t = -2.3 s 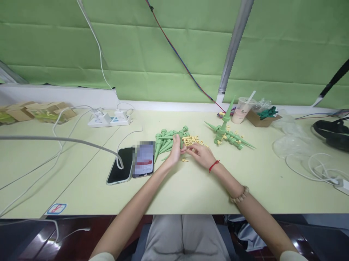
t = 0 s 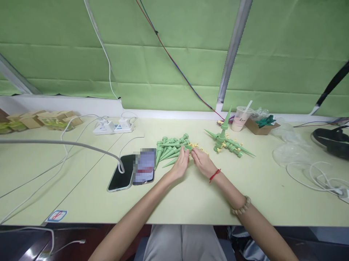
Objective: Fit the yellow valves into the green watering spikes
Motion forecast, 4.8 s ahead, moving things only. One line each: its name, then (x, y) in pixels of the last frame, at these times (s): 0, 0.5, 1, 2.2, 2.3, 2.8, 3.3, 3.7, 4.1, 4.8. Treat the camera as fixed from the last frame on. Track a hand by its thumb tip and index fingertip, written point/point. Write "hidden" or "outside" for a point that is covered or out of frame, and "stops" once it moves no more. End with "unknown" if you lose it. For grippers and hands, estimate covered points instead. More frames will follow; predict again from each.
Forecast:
green watering spike: (187, 147) (188, 149) (191, 151) (240, 98) (242, 89) (233, 102) (232, 115) (229, 122) stops
small yellow valve: (193, 149) (194, 152) (196, 154) (235, 96) (235, 88) (228, 100) hidden hidden hidden hidden
right hand: (192, 150)/(194, 159) (193, 149)/(195, 164) (195, 153)/(199, 164) (236, 101)/(239, 96) (238, 92)/(242, 87) (227, 106)/(230, 103) (232, 113)/(235, 114) (222, 127)/(224, 125) (226, 122)/(229, 123) (224, 128)/(227, 123)

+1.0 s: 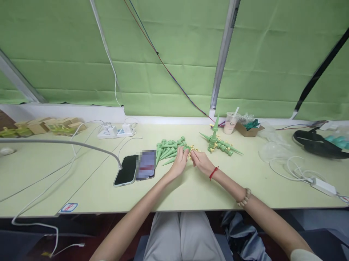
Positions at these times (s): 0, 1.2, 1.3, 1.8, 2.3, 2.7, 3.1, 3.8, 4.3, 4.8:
green watering spike: (187, 149) (225, 105) (227, 98) (221, 108) (221, 119) (219, 125) (219, 124) (219, 125) (215, 125) (216, 128)
small yellow valve: (191, 151) (221, 103) (221, 98) (217, 107) hidden hidden hidden hidden hidden hidden
left hand: (187, 150)/(188, 147) (220, 124)/(209, 105) (221, 127)/(209, 113) (217, 131)/(213, 122) (219, 134)/(217, 124) (216, 138)/(215, 129) (217, 138)/(215, 130) (218, 138)/(215, 130) (217, 138)/(214, 130) (217, 140)/(212, 130)
right hand: (190, 150)/(194, 159) (222, 108)/(225, 104) (224, 101)/(227, 97) (216, 112)/(219, 109) (221, 117)/(224, 118) (213, 129)/(216, 128) (217, 125)/(220, 126) (215, 130)/(218, 126) (216, 132)/(218, 124) (221, 131)/(224, 122)

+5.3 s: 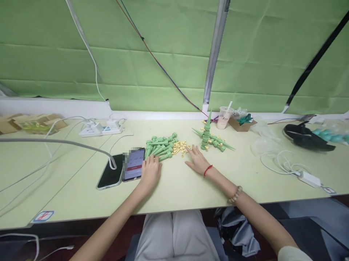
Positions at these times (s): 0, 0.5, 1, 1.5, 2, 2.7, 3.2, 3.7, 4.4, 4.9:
green watering spike: (165, 157) (165, 157) (165, 157) (165, 157) (165, 157) (169, 149) (169, 142) (170, 145) (166, 146) (173, 149)
left hand: (160, 163)/(161, 159) (159, 163)/(161, 162) (164, 160)/(162, 159) (164, 161)/(163, 160) (153, 161)/(154, 159) (168, 144)/(168, 146) (172, 146)/(175, 145) (176, 152)/(168, 137) (168, 143)/(162, 138) (174, 148)/(173, 140)
right hand: (187, 162)/(186, 149) (199, 162)/(198, 160) (220, 148)/(220, 141) (222, 146)/(226, 139) (174, 164)/(174, 154) (186, 151)/(186, 148) (184, 149)/(185, 147) (184, 148)/(183, 145) (184, 154)/(183, 151) (183, 152)/(183, 148)

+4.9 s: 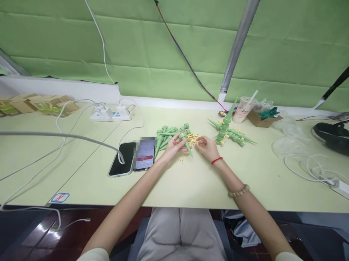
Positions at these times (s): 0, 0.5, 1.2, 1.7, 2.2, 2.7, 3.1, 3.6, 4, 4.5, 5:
left hand: (188, 140)/(186, 131) (190, 142)/(190, 133) (191, 143)/(189, 131) (191, 143)/(190, 131) (191, 145)/(190, 133) (190, 142)/(189, 132) (190, 148)/(195, 138) (191, 147)/(193, 136) (191, 147)/(192, 136) (192, 147)/(194, 137) (187, 142)/(187, 130)
right hand: (196, 145)/(196, 140) (198, 139)/(197, 137) (195, 142)/(192, 142) (196, 141)/(192, 140) (194, 142)/(191, 143) (192, 143)/(190, 141) (195, 141)/(199, 153) (195, 141)/(200, 154) (193, 145)/(195, 151) (194, 143)/(195, 150) (194, 141)/(188, 153)

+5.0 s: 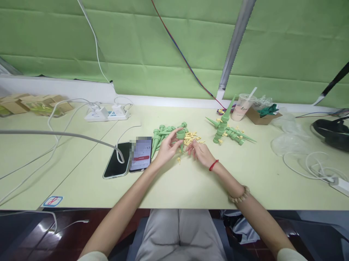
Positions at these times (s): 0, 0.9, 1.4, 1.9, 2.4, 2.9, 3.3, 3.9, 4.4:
green watering spike: (181, 138) (180, 137) (183, 139) (181, 138) (187, 142) (185, 141) (189, 140) (187, 139) (218, 135)
small yellow valve: (187, 146) (194, 137) (192, 140) (192, 138) (194, 142) (191, 142) (195, 138) (193, 143) hidden
left hand: (184, 142)/(184, 130) (183, 139)/(179, 126) (185, 142)/(182, 128) (184, 141)/(180, 126) (185, 145)/(187, 132) (186, 146)/(187, 132) (187, 144)/(191, 132) (189, 144)/(188, 130) (213, 137)/(219, 112)
right hand: (192, 141)/(185, 153) (196, 137)/(196, 135) (194, 139)/(193, 138) (196, 139)/(195, 137) (194, 137)/(192, 148) (194, 137)/(196, 151) (194, 132)/(200, 149) (195, 138)/(194, 148) (212, 140)/(209, 115)

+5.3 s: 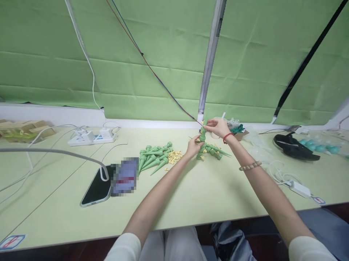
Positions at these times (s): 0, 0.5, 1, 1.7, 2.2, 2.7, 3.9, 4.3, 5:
green watering spike: (203, 128) (204, 127) (199, 124) (199, 124) (199, 114) (195, 109) (184, 158) (187, 165) (179, 171)
small yellow valve: hidden hidden hidden (200, 161) (201, 162) (223, 135) (220, 150) (203, 165) (186, 173)
left hand: (204, 143)/(203, 135) (205, 144)/(204, 135) (199, 143)/(198, 136) (201, 142)/(196, 132) (204, 122)/(198, 113) (199, 116)/(195, 101) (184, 148)/(189, 148) (188, 168)/(190, 155) (185, 181)/(185, 164)
right hand: (202, 128)/(206, 124) (208, 118)/(215, 111) (211, 139)/(211, 136) (200, 162)/(201, 160) (202, 162)/(204, 162) (226, 132)/(219, 137) (217, 151)/(217, 157) (203, 167)/(202, 163) (186, 176)/(187, 174)

